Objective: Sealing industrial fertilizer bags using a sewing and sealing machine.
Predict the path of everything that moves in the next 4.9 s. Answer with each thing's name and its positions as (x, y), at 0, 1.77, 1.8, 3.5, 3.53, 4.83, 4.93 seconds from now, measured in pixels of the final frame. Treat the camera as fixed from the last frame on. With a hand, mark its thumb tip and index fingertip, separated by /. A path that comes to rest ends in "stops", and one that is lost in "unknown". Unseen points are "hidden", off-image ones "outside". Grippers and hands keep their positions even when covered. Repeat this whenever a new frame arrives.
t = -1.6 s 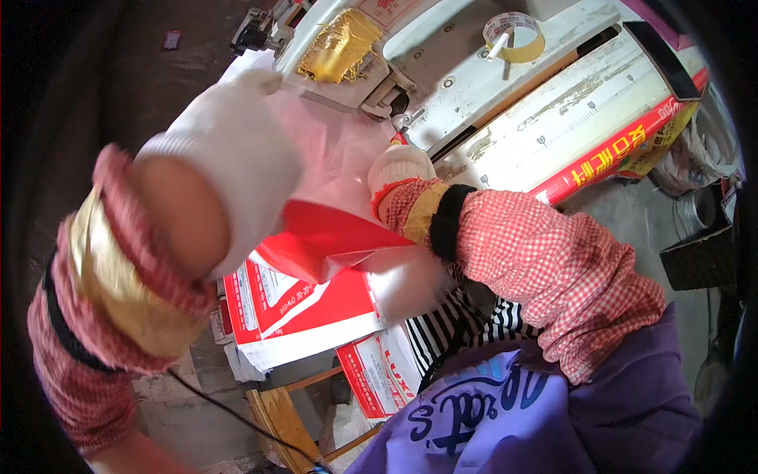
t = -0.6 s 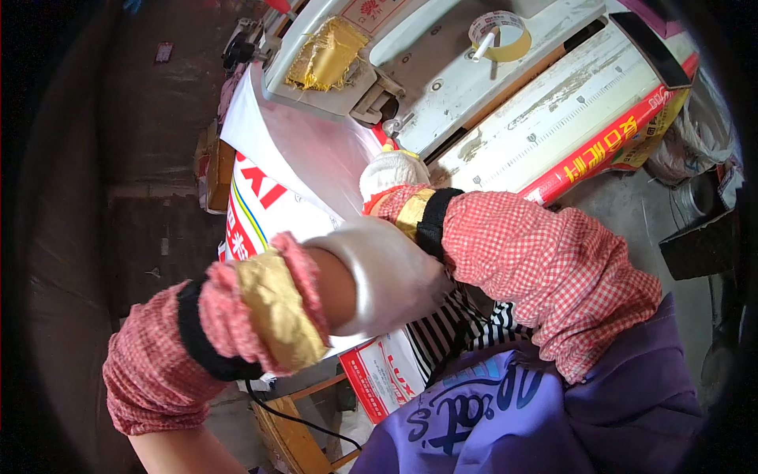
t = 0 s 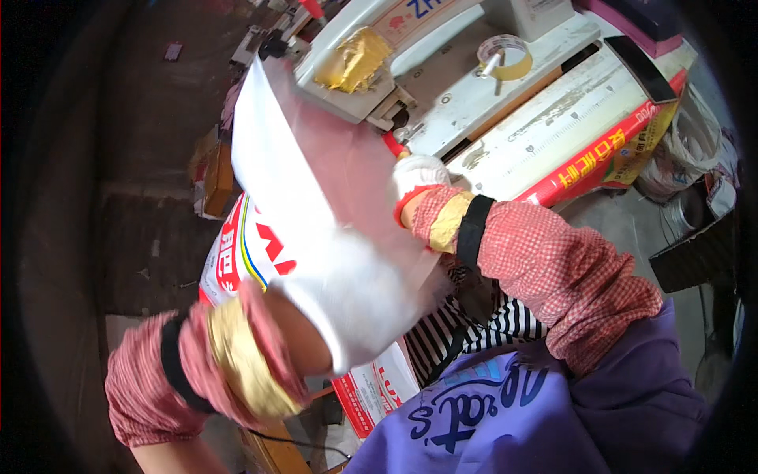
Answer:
red and white LUXI fertilizer bag: (296, 196) (297, 300) (299, 295) (316, 304) (320, 305) (267, 227) (267, 227)
left hand: (369, 287)/(366, 282) (303, 372)/(303, 365) (300, 374)/(300, 367) (381, 396)/(389, 401) (383, 396)/(390, 402) (372, 150)/(363, 144) (375, 146)/(366, 140)
right hand: (401, 183)/(405, 180) (259, 354)/(242, 342) (242, 313)/(229, 300) (371, 229)/(370, 238) (372, 231)/(370, 240) (403, 95)/(403, 104) (404, 91)/(404, 100)

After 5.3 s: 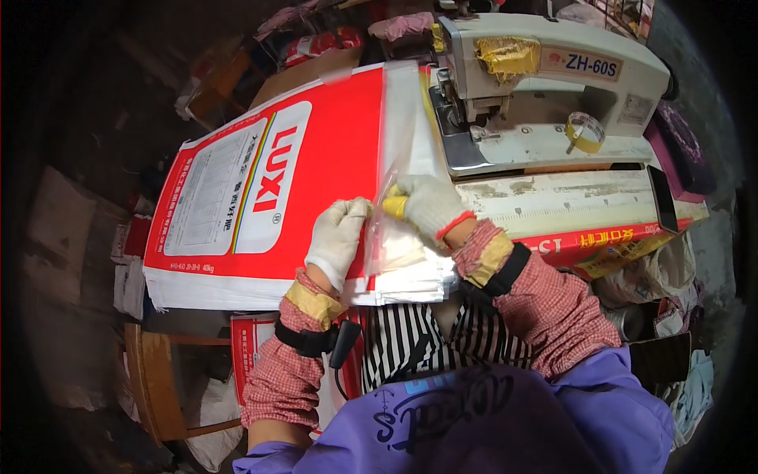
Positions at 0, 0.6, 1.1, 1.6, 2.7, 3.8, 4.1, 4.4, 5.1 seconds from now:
red and white LUXI fertilizer bag: (278, 184) (265, 186) (265, 234) (272, 248) (296, 229) (368, 283) (372, 283) (376, 294) (368, 226)
left hand: (368, 205)/(371, 206) (284, 204)/(278, 203) (327, 402)/(334, 396) (370, 174)/(377, 174) outside (417, 122)/(422, 122) (442, 134)/(438, 133) (431, 142)/(432, 140) (490, 154)/(490, 142)
right hand: (381, 208)/(391, 207) (355, 319)/(349, 315) (384, 132)/(375, 131) (312, 239)/(310, 214) (482, 229)/(507, 200) (513, 326)/(512, 314) (511, 338)/(518, 330) (507, 346)/(510, 338) (457, 172)/(459, 167)

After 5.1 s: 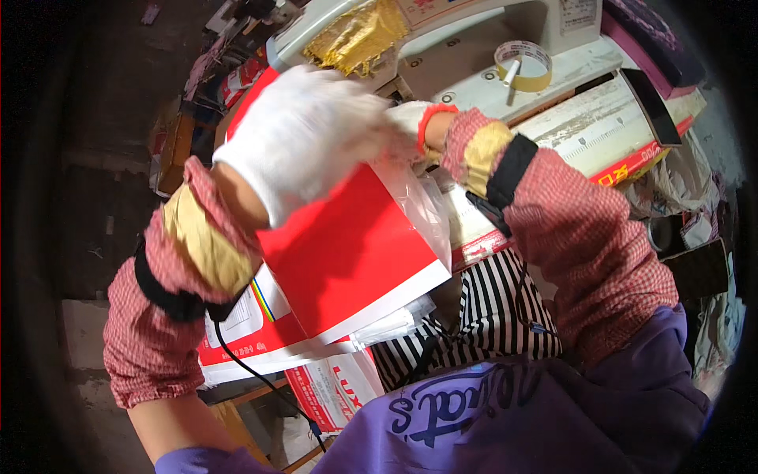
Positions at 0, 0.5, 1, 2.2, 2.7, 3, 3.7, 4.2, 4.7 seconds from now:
red and white LUXI fertilizer bag: (343, 237) (335, 212) (283, 197) (280, 217) (295, 252) (325, 225) (309, 207) (319, 189) (243, 182)
left hand: (362, 142)/(357, 129) (354, 233)/(342, 216) (305, 334)/(345, 321) (380, 366)/(379, 352) (393, 405)/(390, 399) (277, 334)/(268, 299) (426, 346)/(422, 321) (350, 285)/(361, 276) (366, 202)/(364, 197)
right hand: (382, 160)/(387, 152) (385, 160)/(384, 156) (384, 173)/(377, 160) (380, 193)/(388, 191) (380, 202)/(382, 197) (381, 199)/(387, 193) (363, 195)/(369, 194) (404, 196)/(409, 193) (373, 150)/(367, 163)

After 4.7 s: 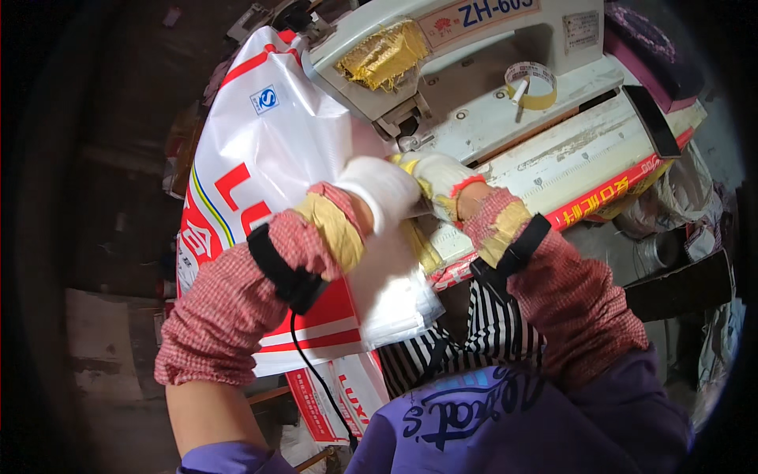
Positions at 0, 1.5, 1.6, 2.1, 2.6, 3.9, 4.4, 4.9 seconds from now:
red and white LUXI fertilizer bag: (272, 178) (283, 356) (287, 377) (327, 407) (359, 389) (336, 405) stops
red and white LUXI fertilizer bag: (314, 320) (314, 320) (314, 320) (314, 320) (314, 320) (243, 256) (233, 266) (252, 301)
left hand: (383, 209)/(381, 205) (356, 439)/(364, 426) (373, 447)/(380, 440) (417, 464)/(425, 466) (409, 448)/(412, 449) (328, 242)/(338, 238) (260, 266)/(259, 267) (349, 445)/(356, 440)
right hand: (391, 161)/(385, 173) (348, 229)/(350, 219) (333, 307)/(330, 289) (368, 337)/(363, 330) (374, 376)/(368, 372) (334, 252)/(344, 241) (340, 344)/(337, 338) (341, 144)/(338, 148)

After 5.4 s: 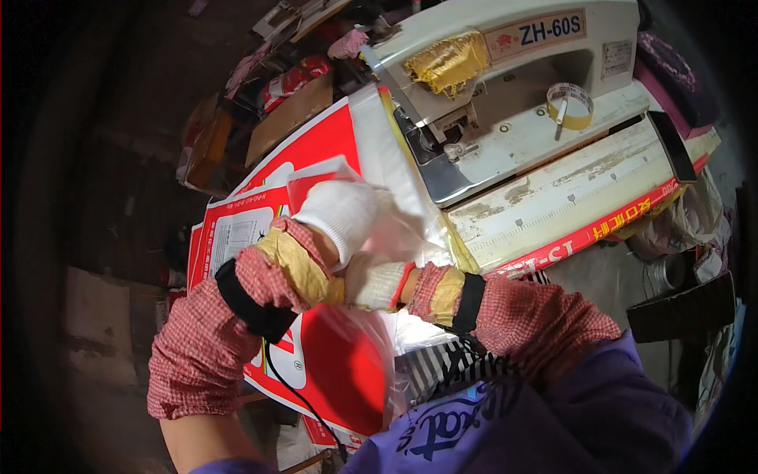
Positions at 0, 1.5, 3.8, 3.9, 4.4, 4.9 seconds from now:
red and white LUXI fertilizer bag: (302, 302) (332, 271) (358, 194) (350, 212) (338, 203) (327, 145)
left hand: (356, 210)/(362, 200) (283, 51)/(264, 65) (472, 292)/(471, 260) (503, 260)/(480, 249) (451, 380)/(443, 379) (391, 273)/(383, 256)
right hand: (319, 301)/(319, 270) (433, 280)/(439, 270) (445, 190)/(438, 190) (440, 190)/(439, 191) (459, 241)/(465, 231) (413, 211)/(416, 212)

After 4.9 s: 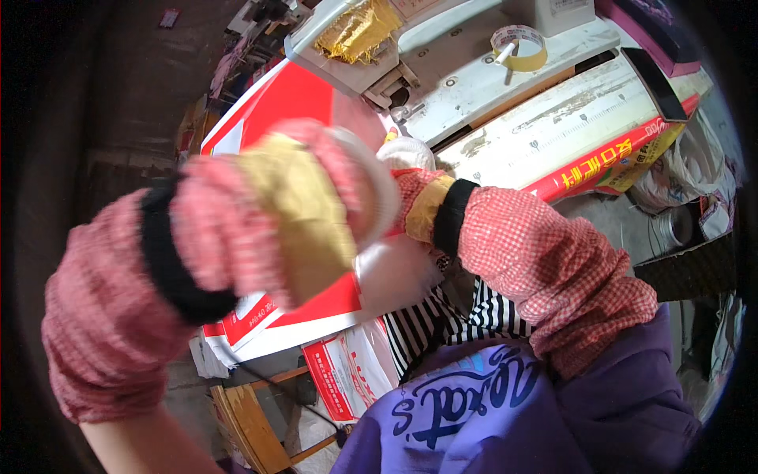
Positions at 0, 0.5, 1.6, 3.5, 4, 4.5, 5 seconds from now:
red and white LUXI fertilizer bag: (290, 130) (294, 169) (295, 143) (260, 272) (287, 318) (295, 312) (326, 391)
left hand: (328, 239)/(326, 224) (350, 310)/(344, 296) (401, 274)/(400, 262) (256, 362)/(253, 358) (331, 411)/(332, 399) (389, 409)/(388, 398) (431, 439)/(439, 437)
right hand: (376, 179)/(380, 180) (380, 201)/(384, 198) (382, 192)/(389, 192) (343, 347)/(341, 339) (386, 169)/(372, 173) (442, 146)/(424, 156) (406, 316)/(398, 306)

